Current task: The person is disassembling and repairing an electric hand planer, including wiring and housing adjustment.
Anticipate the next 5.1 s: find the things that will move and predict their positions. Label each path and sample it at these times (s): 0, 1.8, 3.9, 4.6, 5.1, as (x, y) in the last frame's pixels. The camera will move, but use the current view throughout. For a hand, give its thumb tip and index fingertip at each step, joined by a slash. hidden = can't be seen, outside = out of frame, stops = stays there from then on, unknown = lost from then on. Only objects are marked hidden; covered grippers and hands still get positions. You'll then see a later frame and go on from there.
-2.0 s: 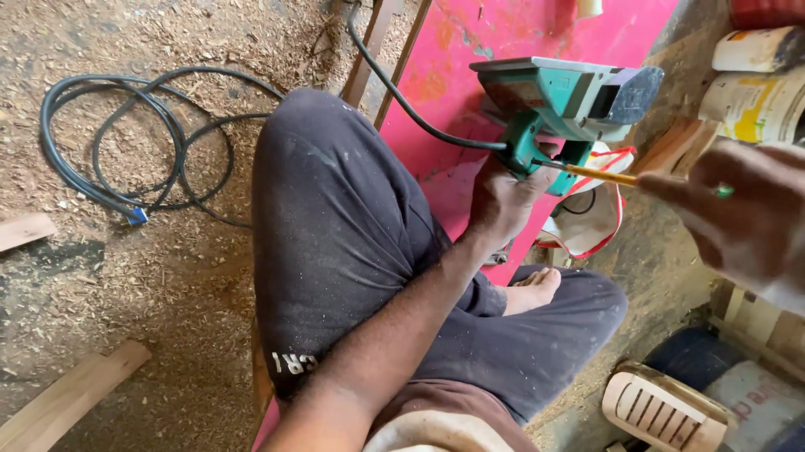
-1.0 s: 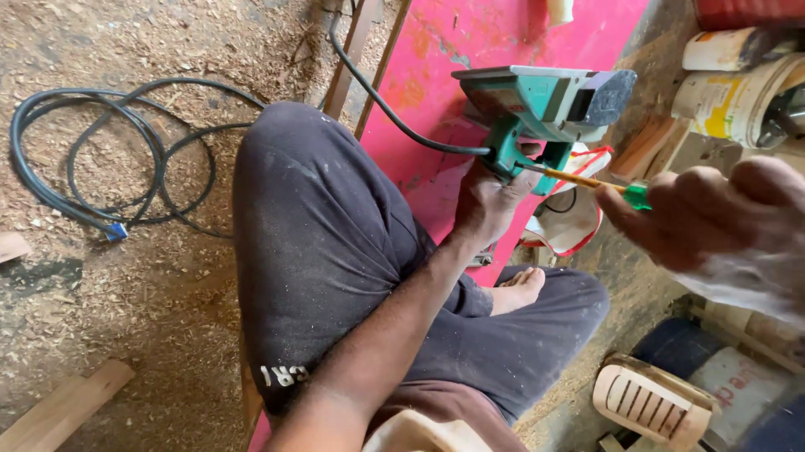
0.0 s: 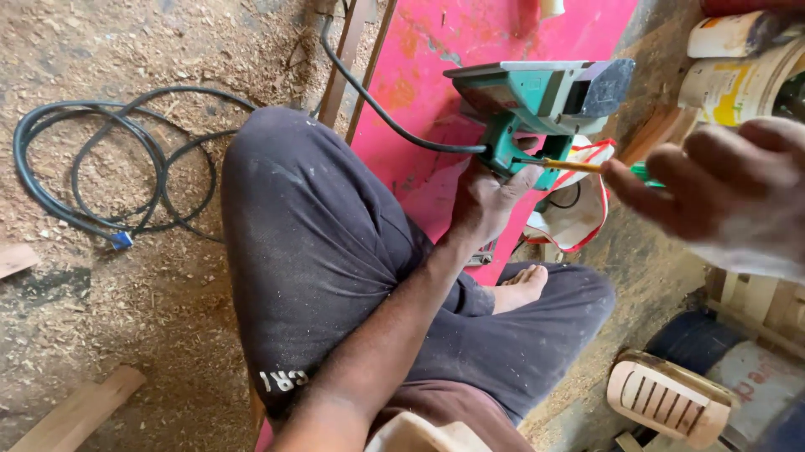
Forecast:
green electric hand planer: (538, 113) (551, 82) (597, 114) (577, 120) (589, 109)
green-handled screwdriver: (591, 168) (528, 211) (542, 195) stops
black power cord with blue plug: (126, 163) (108, 292) (500, 110) stops
left hand: (533, 166)/(524, 145) (438, 89)/(445, 79) (19, 200)/outside (510, 134)/(498, 96) (507, 111)/(497, 86)
right hand: (646, 188)/(625, 158) (539, 235)/(543, 214) (530, 185)/(574, 153) (568, 180)/(572, 159) (618, 157)/(604, 148)

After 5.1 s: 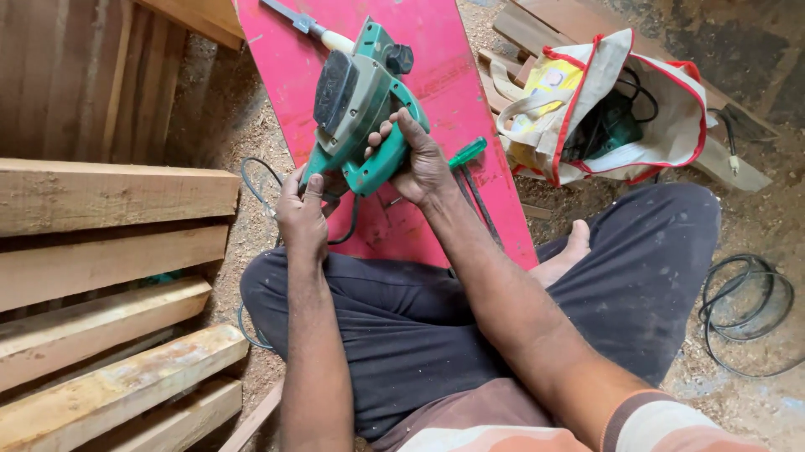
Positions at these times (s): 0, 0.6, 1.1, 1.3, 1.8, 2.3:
green electric hand planer: (360, 116) (251, 164) outside outside outside outside
black power cord with blue plug: (258, 201) (258, 201) (258, 201) (165, 218) (243, 340) (90, 302)
left hand: (316, 174)/(314, 163) (214, 205)/(253, 163) outside unknown
right hand: (407, 113)/(396, 118) (308, 272)/(279, 225) unknown

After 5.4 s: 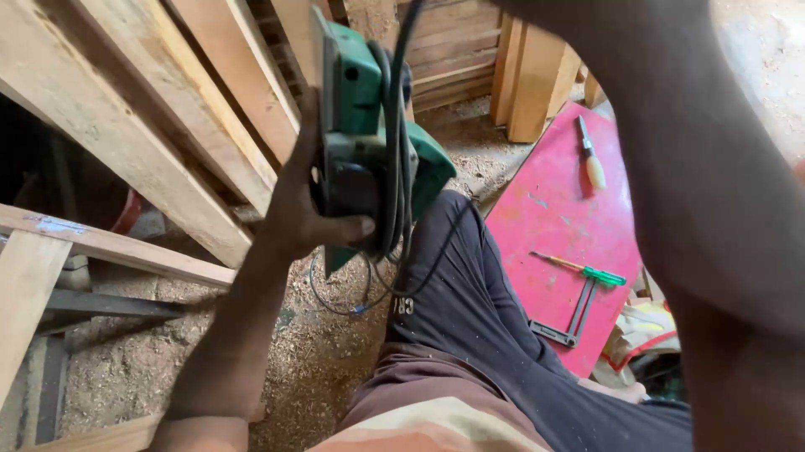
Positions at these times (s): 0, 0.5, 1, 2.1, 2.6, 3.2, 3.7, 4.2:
green electric hand planer: (367, 151) (256, 76) (395, 186) (414, 222) (428, 17) (555, 309) (529, 340) outside
black power cord with blue plug: hidden (329, 102) (402, 194) (408, 225) (447, 61) (612, 321) (534, 273) outside
left hand: (371, 225)/(313, 95) (281, 103)/outside (356, 268)/(337, 150) (342, 197)/(412, 218) (429, 78)/outside (513, 300)/(544, 261) (511, 294)/(526, 287) outside

